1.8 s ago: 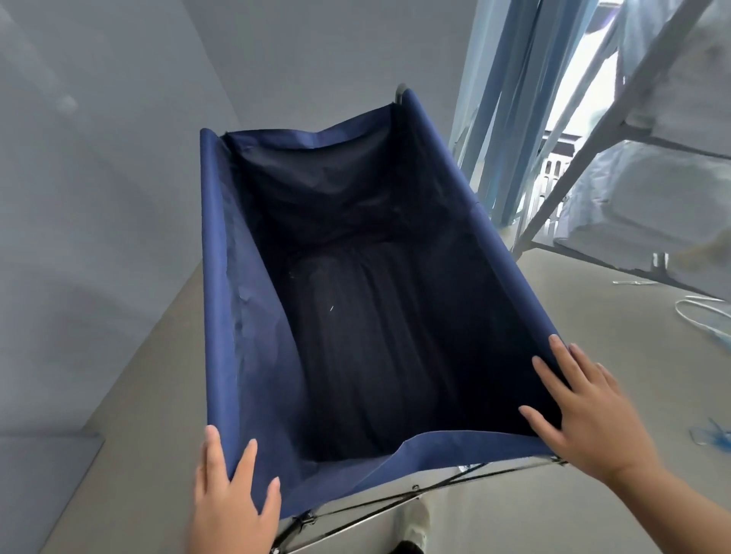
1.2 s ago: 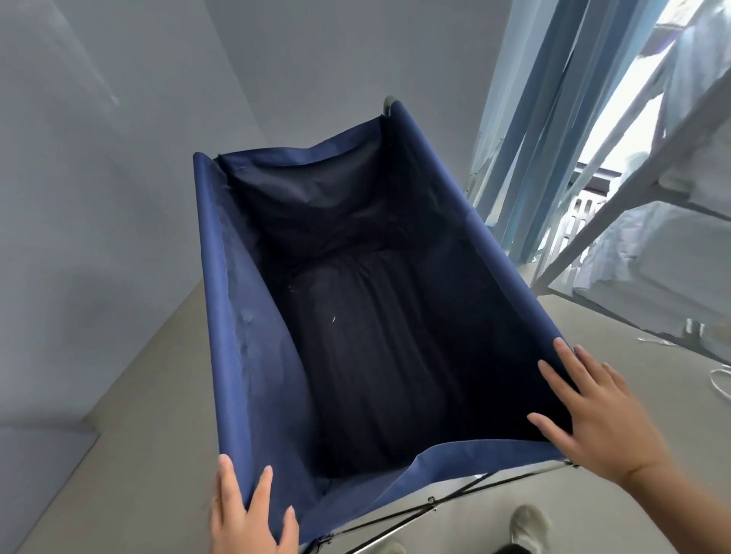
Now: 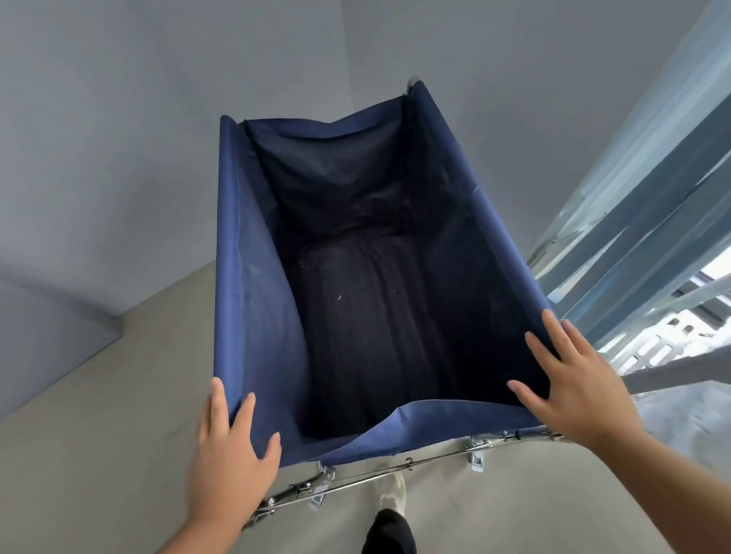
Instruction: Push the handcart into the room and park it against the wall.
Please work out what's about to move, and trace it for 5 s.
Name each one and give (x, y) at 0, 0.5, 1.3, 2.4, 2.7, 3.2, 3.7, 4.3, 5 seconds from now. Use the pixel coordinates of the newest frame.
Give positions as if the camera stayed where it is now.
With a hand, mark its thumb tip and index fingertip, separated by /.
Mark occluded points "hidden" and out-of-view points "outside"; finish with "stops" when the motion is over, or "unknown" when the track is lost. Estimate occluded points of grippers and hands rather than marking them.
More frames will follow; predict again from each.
blue fabric handcart: (363, 286) (353, 227) (344, 170) (343, 127) (339, 109) (345, 99) (345, 103) (351, 104) (358, 98)
left hand: (278, 441)/(254, 398) (304, 372)/(281, 337) (295, 288)/(272, 263) (357, 176)/(330, 164) (434, 111)/(438, 81) (444, 100)/(437, 99) (445, 97)/(433, 98) (451, 100)/(442, 97) (459, 95)/(450, 92)
right hand: (513, 381)/(532, 343) (494, 279)/(519, 261) (464, 207)/(478, 189) (460, 146)/(482, 132) (461, 137)/(486, 128) (465, 131)/(485, 126) (467, 124)/(486, 119) (474, 126)/(491, 123) (481, 115)/(498, 114)

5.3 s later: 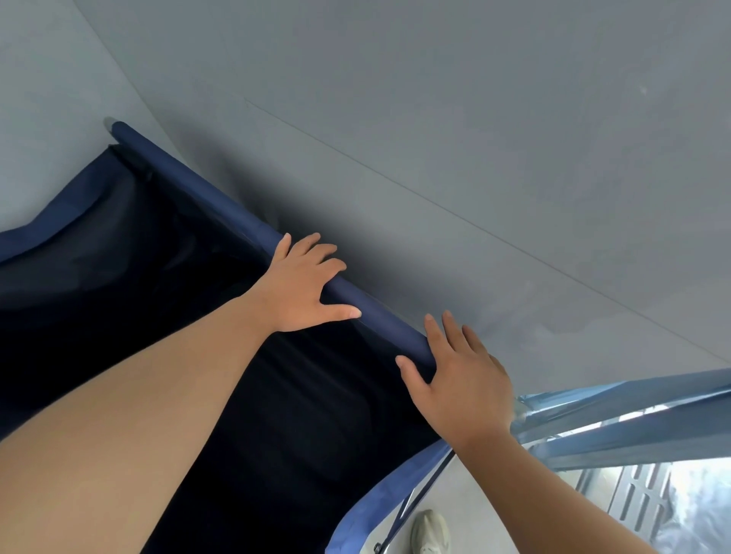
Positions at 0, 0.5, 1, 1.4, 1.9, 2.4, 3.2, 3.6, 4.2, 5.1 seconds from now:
blue fabric handcart: (166, 379) (159, 354) (158, 347) (164, 351) (185, 368) (164, 398) (178, 433) (179, 408) (183, 368) (165, 369)
left hand: (357, 306)/(343, 262) (345, 290)/(335, 247) (346, 284)/(336, 239) (348, 266)/(336, 219) (364, 289)/(347, 234) (328, 363)/(271, 313) outside outside (348, 271)/(317, 225) (360, 282)/(331, 234)
right hand: (404, 356)/(429, 320) (390, 339)/(416, 305) (389, 336)/(420, 297) (386, 359)/(380, 296) (402, 383)/(394, 324) (402, 380)/(394, 329) (398, 377)/(383, 331) (395, 376)/(379, 325) (392, 347)/(391, 285) (400, 363)/(398, 304)

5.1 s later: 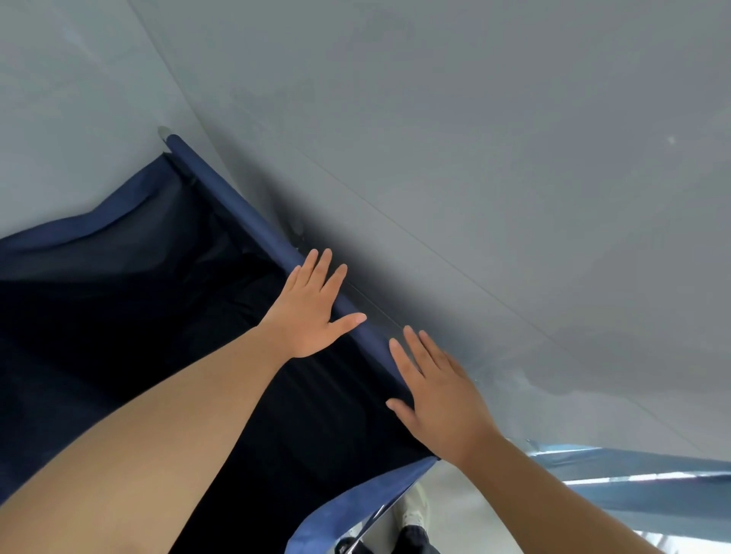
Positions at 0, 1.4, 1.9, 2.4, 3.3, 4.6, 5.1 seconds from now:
blue fabric handcart: (177, 371) (202, 401) (192, 443) (194, 470) (195, 456) (186, 462) (184, 461)
left hand: (361, 312)/(342, 262) outside/(118, 541) outside outside outside outside outside
right hand: (389, 395)/(394, 338) (383, 399)/(381, 349) (382, 395)/(381, 341) (378, 393)/(384, 335) stops

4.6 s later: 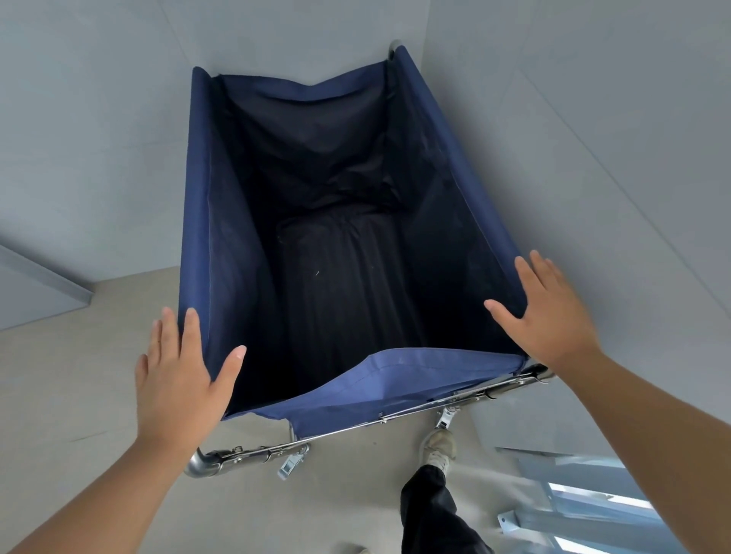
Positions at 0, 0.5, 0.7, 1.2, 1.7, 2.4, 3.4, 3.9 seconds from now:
blue fabric handcart: (340, 254) (338, 253) (340, 251) (344, 251) (346, 248) (350, 245) (345, 235) (344, 233)

